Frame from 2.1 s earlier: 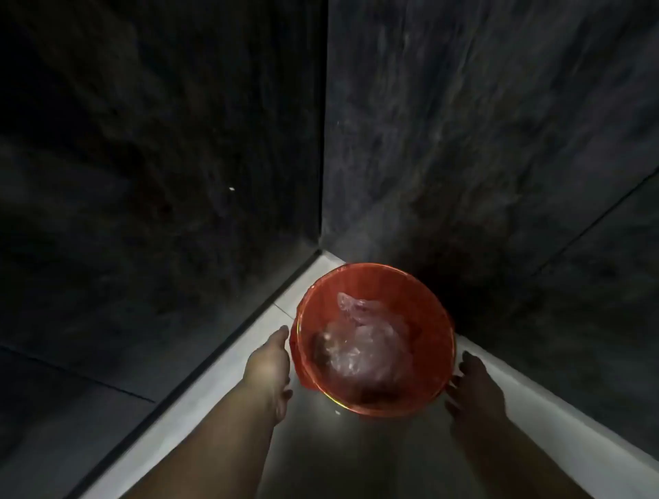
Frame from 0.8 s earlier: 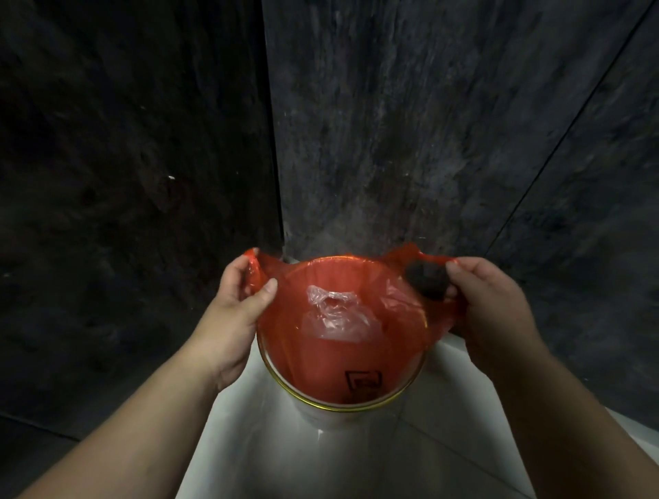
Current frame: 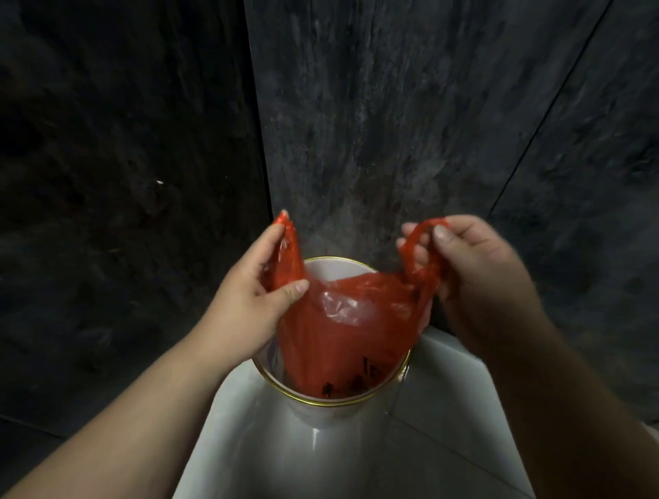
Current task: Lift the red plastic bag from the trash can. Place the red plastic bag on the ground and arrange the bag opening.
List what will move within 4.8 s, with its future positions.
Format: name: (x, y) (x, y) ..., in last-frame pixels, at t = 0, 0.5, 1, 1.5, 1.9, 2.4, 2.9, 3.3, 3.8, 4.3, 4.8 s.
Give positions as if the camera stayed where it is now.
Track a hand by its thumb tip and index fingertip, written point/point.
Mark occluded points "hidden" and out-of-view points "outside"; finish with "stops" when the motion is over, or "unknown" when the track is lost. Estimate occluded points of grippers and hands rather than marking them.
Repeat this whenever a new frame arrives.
red plastic bag: (347, 329) (340, 344) (329, 308) (422, 175) outside (548, 386) (517, 404) (518, 413) (490, 446) (473, 436) (491, 434)
left hand: (307, 282)/(287, 213) (322, 327)/(312, 261) (313, 220)/(295, 166) outside unknown
right hand: (430, 235)/(422, 231) (352, 356)/(366, 286) (410, 202)/(402, 223) outside unknown

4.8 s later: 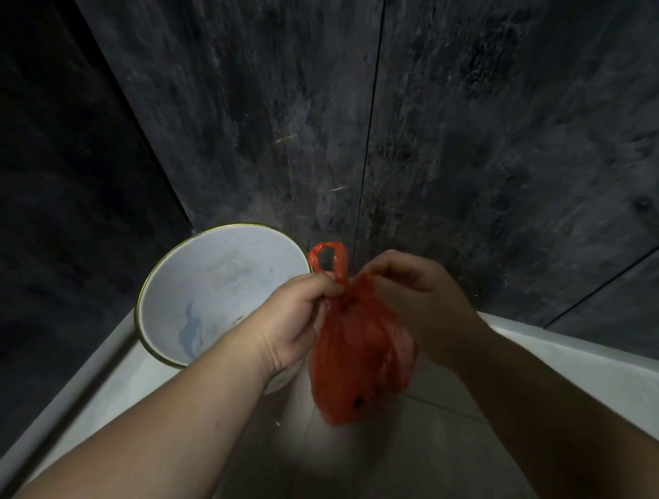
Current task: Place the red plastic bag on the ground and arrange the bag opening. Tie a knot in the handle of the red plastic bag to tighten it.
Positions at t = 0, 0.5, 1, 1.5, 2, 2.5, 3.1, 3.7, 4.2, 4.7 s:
red plastic bag: (360, 358) (360, 381) (371, 379) (379, 372) (378, 374) (370, 375) (380, 374) (388, 381) (380, 389) (387, 389)
left hand: (348, 295)/(365, 289) (352, 339)/(367, 332) (364, 316)/(366, 304) (357, 322)/(358, 313) (330, 332)/(331, 351) (324, 312)/(358, 317) (344, 310)/(352, 313) (308, 355)/(306, 388) (299, 358)/(311, 390) (338, 291)/(347, 319)
right hand: (360, 282)/(353, 285) (358, 331)/(342, 298) (366, 319)/(351, 308) (380, 267)/(383, 286) (381, 259)/(385, 281) (361, 319)/(359, 305) (402, 283)/(372, 307) (454, 297)/(450, 320) (400, 300)/(391, 318) (378, 337)/(388, 342)

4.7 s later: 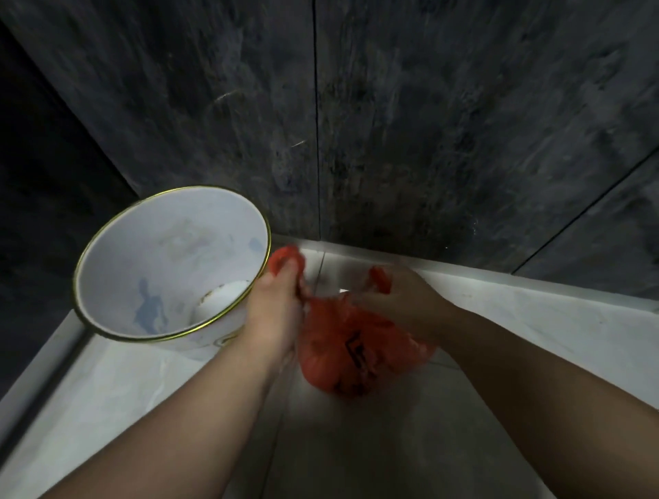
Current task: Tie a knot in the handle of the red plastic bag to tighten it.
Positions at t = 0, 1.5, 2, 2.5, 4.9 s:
red plastic bag: (355, 348) (374, 371) (371, 361) (367, 371) (341, 396)
right hand: (345, 297)/(356, 301) (281, 276)/(305, 297) (358, 331)/(359, 338) (357, 328)/(333, 315) (338, 337)/(326, 323)

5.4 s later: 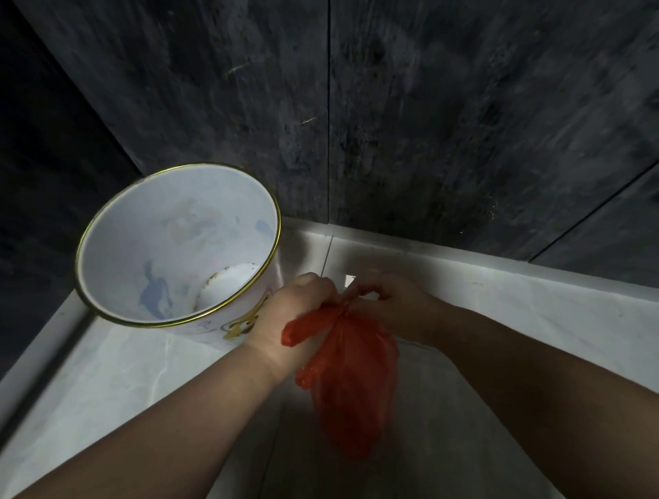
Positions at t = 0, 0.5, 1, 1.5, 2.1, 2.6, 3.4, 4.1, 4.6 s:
red plastic bag: (352, 379) (358, 367) (355, 368) (354, 366) (355, 373) (375, 371) hidden hidden outside
right hand: (346, 306)/(336, 304) (368, 296)/(365, 293) (364, 296)/(364, 293) (368, 303)/(368, 298) (328, 264)/(335, 273) (370, 242)/(358, 261) unknown

